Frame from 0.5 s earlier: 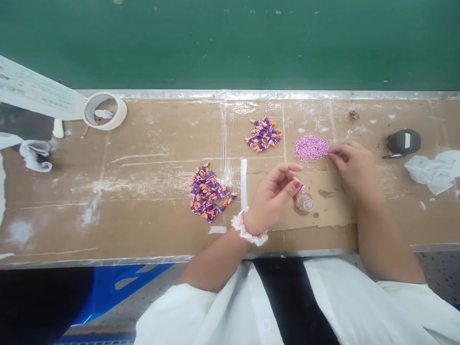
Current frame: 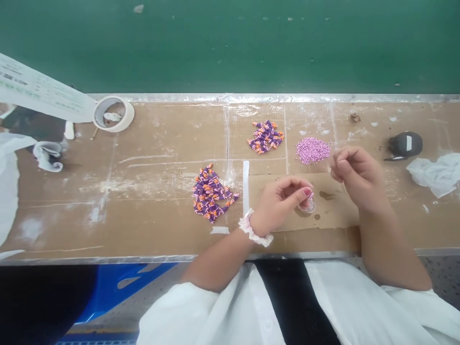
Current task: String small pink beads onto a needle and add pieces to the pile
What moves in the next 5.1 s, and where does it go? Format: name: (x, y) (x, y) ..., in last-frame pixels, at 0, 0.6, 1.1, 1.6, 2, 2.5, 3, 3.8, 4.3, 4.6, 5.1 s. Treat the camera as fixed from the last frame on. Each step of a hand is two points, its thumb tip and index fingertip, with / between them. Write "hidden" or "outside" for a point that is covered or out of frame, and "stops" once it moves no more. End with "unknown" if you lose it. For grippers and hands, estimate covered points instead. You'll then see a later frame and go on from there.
thin needle: (330, 167) (314, 191) (312, 196) (312, 196) (313, 197) (314, 197) (315, 197) hidden hidden hidden (324, 197)
left hand: (314, 191)/(311, 192) (319, 194)/(314, 196) (318, 199)/(308, 201) (312, 200)/(308, 204) (311, 200)/(307, 203) (314, 200)/(312, 201) (314, 199)/(312, 201) (314, 200)/(312, 202) (311, 200)/(307, 203) (311, 200)/(307, 204) (310, 192)/(309, 188)
right hand: (335, 162)/(337, 166) (315, 193)/(316, 197) (315, 199)/(320, 194) (315, 200)/(319, 193) (316, 200)/(316, 192) (317, 200)/(316, 191) (317, 200)/(324, 195) (319, 202)/(320, 200) (319, 203)/(319, 207) (320, 203)/(318, 202) (329, 202)/(330, 200)

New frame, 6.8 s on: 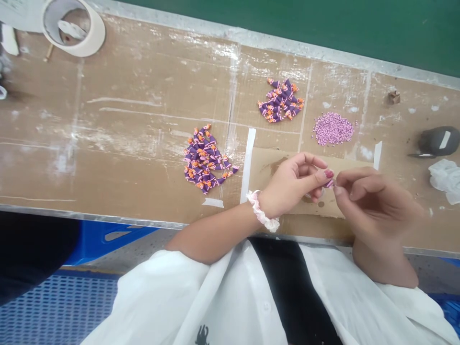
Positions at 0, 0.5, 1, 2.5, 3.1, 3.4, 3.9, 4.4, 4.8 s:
purple and orange patterned fabric piece: (327, 182) (328, 182) (322, 171) (302, 153) (327, 183) (337, 193) (335, 186) stops
thin needle: (334, 184) hidden hidden hidden (341, 184) (342, 186) (346, 191) hidden hidden
left hand: (346, 173)/(324, 169) (348, 178)/(321, 178) (340, 164)/(316, 168) (311, 145)/(304, 141) (334, 182)/(338, 182) (350, 204)/(348, 205) (356, 197)/(340, 202) (345, 194)/(341, 207) (346, 193)/(343, 201)
right hand: (335, 193)/(352, 207) (332, 194)/(341, 209) (361, 177)/(388, 198) (344, 195)/(342, 191) (362, 192)/(371, 192) (364, 203)/(381, 197) (341, 196)/(361, 198) (363, 193)/(372, 188) (350, 202)/(377, 195)

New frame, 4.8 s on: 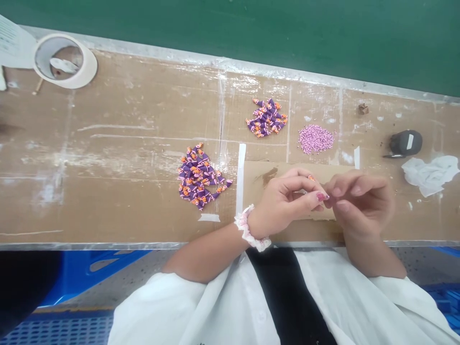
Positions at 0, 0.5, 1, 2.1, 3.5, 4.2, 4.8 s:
purple and orange patterned fabric piece: (321, 194) (321, 192) (321, 192) (322, 194) (324, 195) (324, 198) (314, 181)
right hand: (334, 205)/(353, 197) (345, 207)/(355, 204) (360, 200)/(358, 208) (323, 202)/(346, 198) (322, 202)/(351, 196) (323, 202)/(341, 199) (325, 201)/(334, 196)

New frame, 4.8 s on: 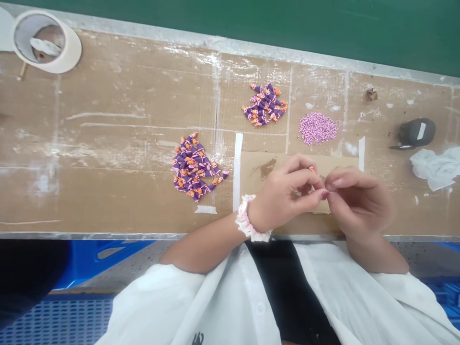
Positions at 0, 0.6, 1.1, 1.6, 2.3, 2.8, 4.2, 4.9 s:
purple and orange patterned fabric piece: (313, 172) (299, 166) (293, 155) (314, 178) (313, 181) (311, 179) hidden hidden
thin needle: hidden hidden hidden (328, 182) (325, 190) hidden hidden hidden
left hand: (331, 195)/(321, 196) (306, 161)/(310, 152) (315, 162)/(301, 154) (329, 185)/(321, 180) (334, 187)/(318, 184) (330, 186)/(316, 183) (232, 174)/(226, 177) (301, 173)/(300, 169)
right hand: (325, 194)/(334, 189) (320, 192)/(316, 186) (317, 196)/(305, 187) (324, 198)/(342, 208) (323, 195)/(336, 210) (322, 194)/(326, 203) (348, 174)/(347, 172) (320, 149)/(315, 151)

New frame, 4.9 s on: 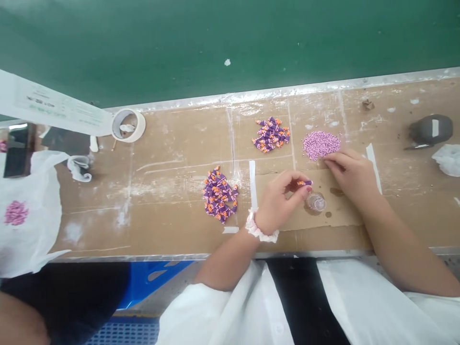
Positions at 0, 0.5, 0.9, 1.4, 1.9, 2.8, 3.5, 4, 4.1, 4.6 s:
purple and orange patterned fabric piece: (303, 183) (305, 184) (316, 193) (316, 195) (319, 200) (306, 184) (298, 178) (320, 199) stops
thin needle: hidden (323, 170) (323, 193) (327, 197) (328, 198) (323, 193) (322, 201) (329, 199) stops
left hand: (310, 188)/(309, 184) (314, 187)/(311, 191) (326, 196)/(320, 197) (327, 197)/(322, 201) (328, 202)/(325, 205) (315, 188)/(314, 187) (310, 180)/(304, 183) (329, 192)/(316, 200) stops
right hand: (328, 161)/(324, 163) (329, 172)/(329, 176) (325, 195)/(323, 200) (328, 202)/(340, 200) (329, 203)/(340, 210) (332, 205)/(331, 207) (332, 208)/(323, 211) (330, 204)/(337, 211) stops

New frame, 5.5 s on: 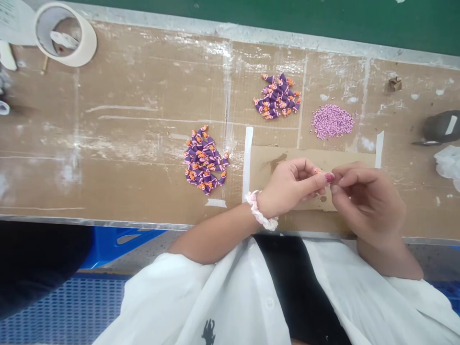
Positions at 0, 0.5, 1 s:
left hand: (348, 178)/(318, 182) (349, 178)/(319, 183) (336, 173)/(325, 176)
right hand: (333, 189)/(340, 191) (334, 190)/(341, 191) (349, 184)/(368, 179)

